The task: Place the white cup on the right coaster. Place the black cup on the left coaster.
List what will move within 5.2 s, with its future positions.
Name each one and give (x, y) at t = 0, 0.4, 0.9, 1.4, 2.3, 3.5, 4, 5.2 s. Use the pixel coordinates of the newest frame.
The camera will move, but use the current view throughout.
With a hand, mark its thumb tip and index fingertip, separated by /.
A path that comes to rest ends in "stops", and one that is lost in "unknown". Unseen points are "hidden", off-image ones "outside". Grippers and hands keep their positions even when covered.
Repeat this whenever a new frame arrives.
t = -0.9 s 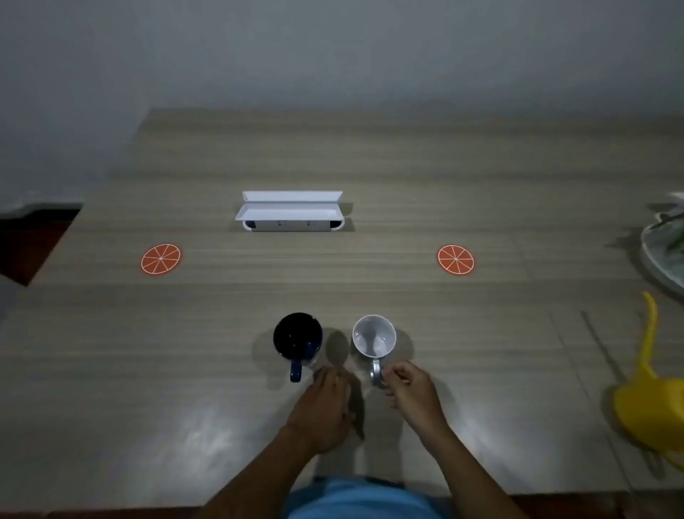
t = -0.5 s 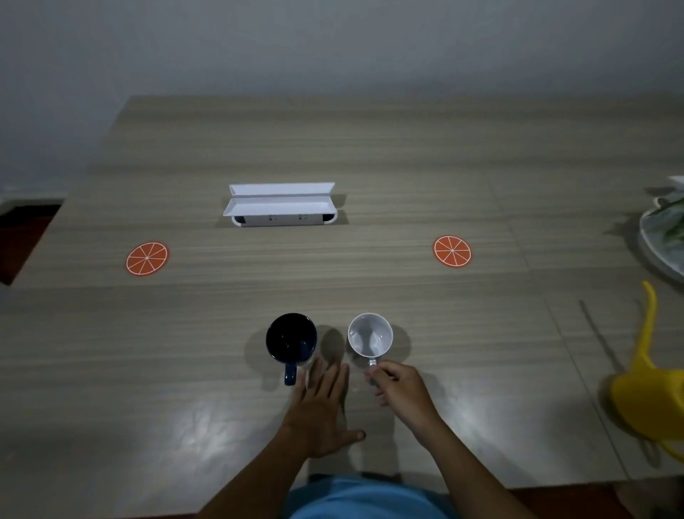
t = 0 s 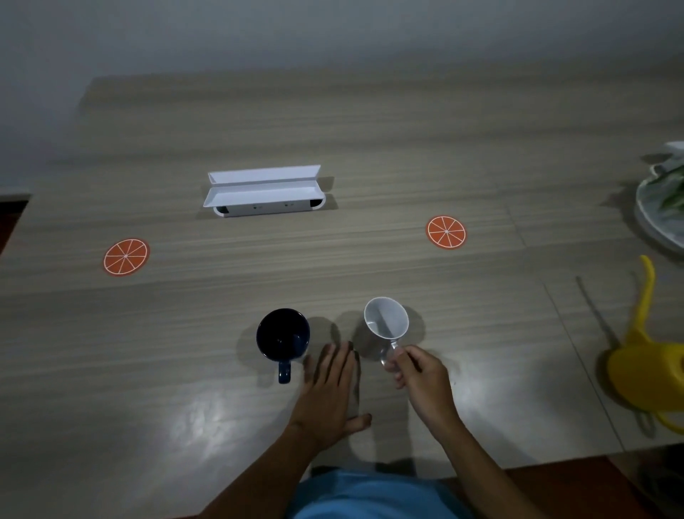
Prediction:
white cup: (385, 323) (435, 295) (443, 269) (453, 227) (463, 219) (462, 220) stops
left hand: (374, 414)/(351, 348) (405, 360)/(370, 302) (400, 297)/(362, 269) (397, 297)/(361, 267) (397, 295)/(361, 267) (396, 296)/(360, 268) (396, 296)/(362, 268) (285, 377)/(276, 375)
right hand: (397, 352)/(388, 365) (441, 323)/(430, 331) (450, 292)/(438, 297) (460, 247)/(448, 250) (471, 233)/(460, 235) (469, 233)/(458, 233) (459, 271)/(463, 259) (353, 384)/(373, 341)

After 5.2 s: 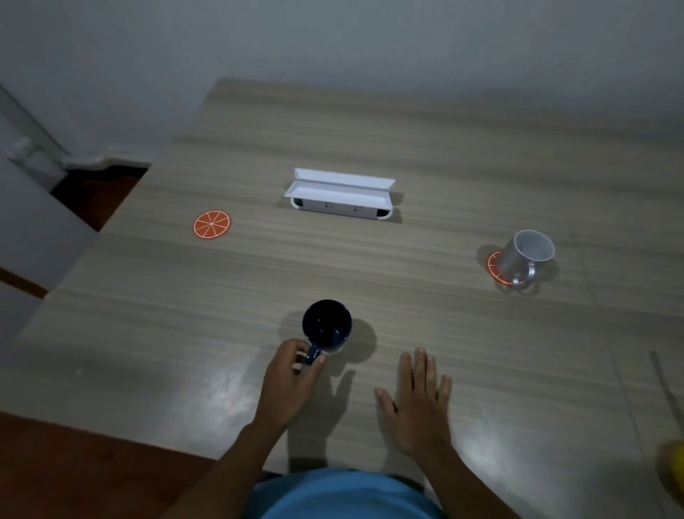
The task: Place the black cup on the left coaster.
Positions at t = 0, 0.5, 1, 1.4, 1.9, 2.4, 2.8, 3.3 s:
black cup: (327, 326) (323, 324) (237, 281) (203, 244) (193, 203) stops
left hand: (323, 358)/(315, 354) (304, 345)/(308, 360) (221, 299)/(231, 316) (190, 262)/(200, 270) (184, 221)/(191, 223) (191, 216)/(197, 220) stops
right hand: (382, 387)/(410, 353) (373, 386)/(401, 349) (294, 340)/(316, 307) (280, 321)/(304, 291) stops

